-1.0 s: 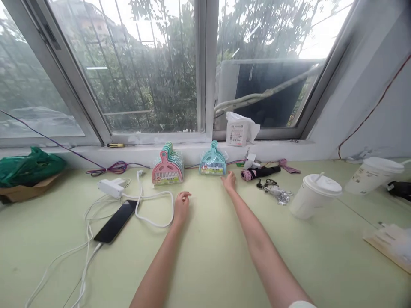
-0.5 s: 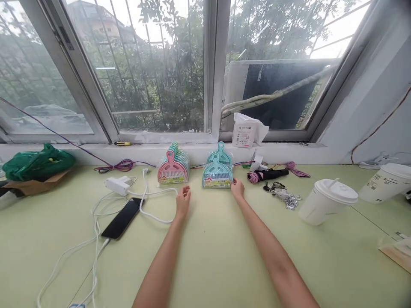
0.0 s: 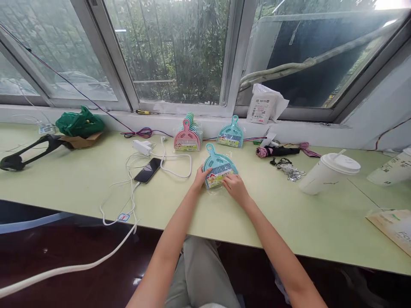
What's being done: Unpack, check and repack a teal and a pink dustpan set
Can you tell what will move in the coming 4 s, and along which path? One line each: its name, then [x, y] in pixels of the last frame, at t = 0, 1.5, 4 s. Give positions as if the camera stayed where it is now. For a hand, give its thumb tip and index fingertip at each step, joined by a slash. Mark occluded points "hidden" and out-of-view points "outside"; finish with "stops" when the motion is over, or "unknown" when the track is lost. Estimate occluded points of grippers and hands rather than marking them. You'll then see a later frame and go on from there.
teal dustpan: [218, 166] [219, 177] [231, 165]
teal hand brush: [218, 168] [221, 177] [232, 166]
colorful label card: [219, 179] [230, 183] [240, 174]
clear plastic bag: [218, 172] [196, 166] [198, 169]
left hand: [213, 168]/[210, 165] [205, 156]/[200, 149] unknown
right hand: [224, 182]/[223, 184] [232, 178]/[231, 174] [240, 173]/[243, 171]

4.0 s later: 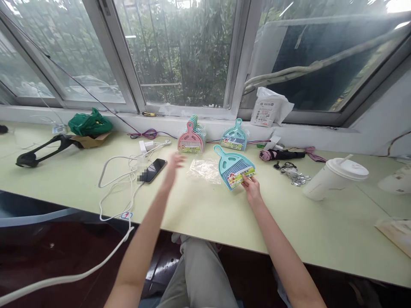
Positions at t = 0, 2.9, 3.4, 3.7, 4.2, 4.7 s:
teal dustpan: [232, 167] [232, 183] [232, 183] [229, 181] [226, 176] [230, 173]
teal hand brush: [234, 168] [232, 184] [232, 184] [229, 182] [224, 177] [228, 171]
colorful label card: [241, 176] [264, 186] stops

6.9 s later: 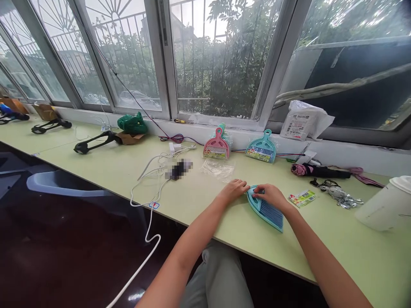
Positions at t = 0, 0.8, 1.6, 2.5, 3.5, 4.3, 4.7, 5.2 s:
teal dustpan: [265, 208] [257, 192] [244, 181] [245, 180] [250, 180] [259, 181] [264, 181] [258, 183]
teal hand brush: [266, 209] [257, 195] [245, 183] [245, 182] [250, 180] [260, 181] [265, 181] [258, 183]
colorful label card: [302, 198] [302, 198] [292, 190] [281, 187] [259, 184] [272, 183] [278, 184] [272, 185]
clear plastic bag: [217, 169] [217, 169] [217, 169] [217, 169] [217, 169] [227, 172] [224, 168] [224, 169]
left hand: [244, 191]/[248, 190] [256, 188]/[254, 180] [242, 179]/[236, 173] [243, 178]/[237, 173] [251, 183]/[245, 173] [234, 180]/[235, 178] [225, 175]/[228, 176] [231, 177]/[232, 171]
right hand: [254, 195]/[256, 194] [264, 180]/[263, 182] [276, 192]/[273, 189] [272, 188]/[272, 190] unknown

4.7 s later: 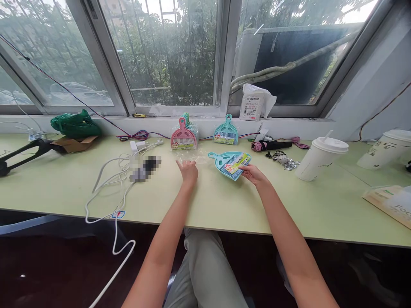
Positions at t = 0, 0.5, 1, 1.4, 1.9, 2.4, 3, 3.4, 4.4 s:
teal dustpan: [230, 163] [225, 166] [222, 169] [220, 170] [218, 166] [222, 160] [217, 159] [217, 158] [225, 153]
teal hand brush: [231, 163] [226, 166] [222, 169] [221, 170] [218, 166] [222, 160] [217, 160] [218, 158] [226, 154]
colorful label card: [238, 163] [233, 166] [229, 168] [228, 169] [222, 167] [226, 164] [224, 163] [223, 162] [231, 160]
clear plastic bag: [189, 159] [188, 160] [185, 166] [185, 161] [198, 152] [201, 148] [211, 142] [212, 136] [212, 144]
left hand: [193, 166]/[197, 166] [199, 166]/[200, 160] [196, 163]/[194, 161] [192, 167]/[194, 169] [207, 161]/[210, 161] [209, 160]/[209, 158] [210, 159]/[212, 158] [208, 158]/[209, 154] [209, 158]/[204, 153]
right hand: [238, 168]/[238, 163] [235, 170]/[234, 165] [231, 172]/[230, 168] [229, 172]/[229, 168] [224, 170]/[224, 165] [227, 166]/[228, 163] [226, 167]/[225, 164] [224, 166]/[225, 162] [229, 162]/[230, 160]

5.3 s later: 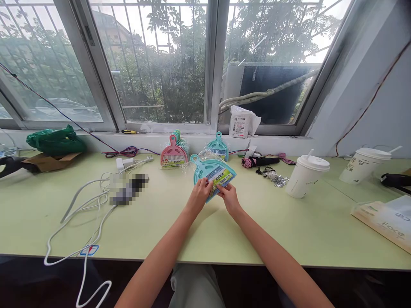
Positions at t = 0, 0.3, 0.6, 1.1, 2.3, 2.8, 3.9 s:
teal dustpan: [213, 175] [214, 174] [216, 173] [217, 172] [218, 171] [205, 170] [201, 180]
teal hand brush: [214, 175] [215, 174] [217, 173] [218, 173] [218, 172] [206, 171] [201, 181]
colorful label card: [220, 180] [220, 179] [222, 178] [219, 179] [220, 177] [207, 177] [202, 184]
clear plastic bag: [203, 163] [205, 162] [207, 161] [203, 165] [216, 169] [205, 172] [202, 183]
left hand: [211, 188]/[216, 185] [211, 188]/[215, 186] [210, 190]/[219, 185] [204, 179]/[188, 172] [212, 183]/[209, 179] [198, 179]/[195, 175] [193, 184]/[193, 181]
right hand: [217, 185]/[217, 181] [218, 183]/[219, 181] [220, 182]/[221, 180] [221, 181]/[222, 179] [222, 180]/[224, 176] [214, 189]/[213, 185] [218, 193]/[216, 194]

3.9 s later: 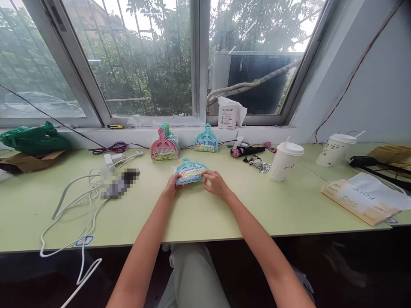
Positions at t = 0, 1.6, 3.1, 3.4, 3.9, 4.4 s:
teal dustpan: [190, 171] [192, 176] [198, 172] [200, 173] [205, 168] [204, 166]
teal hand brush: [190, 172] [192, 176] [199, 173] [201, 174] [206, 170] [204, 167]
colorful label card: [191, 175] [192, 181] [200, 176] [202, 178] [207, 176] [204, 171]
clear plastic bag: [191, 174] [192, 178] [199, 174] [201, 175] [206, 171] [204, 168]
left hand: [182, 175]/[183, 173] [184, 176]/[186, 174] [193, 182]/[195, 176] [195, 184]/[195, 174] [197, 177]/[192, 165] [194, 173]/[197, 173]
right hand: [206, 182]/[205, 183] [203, 182]/[208, 183] [212, 171]/[213, 173] [212, 173]/[214, 170] [219, 171]/[219, 169] [215, 168]/[218, 167]

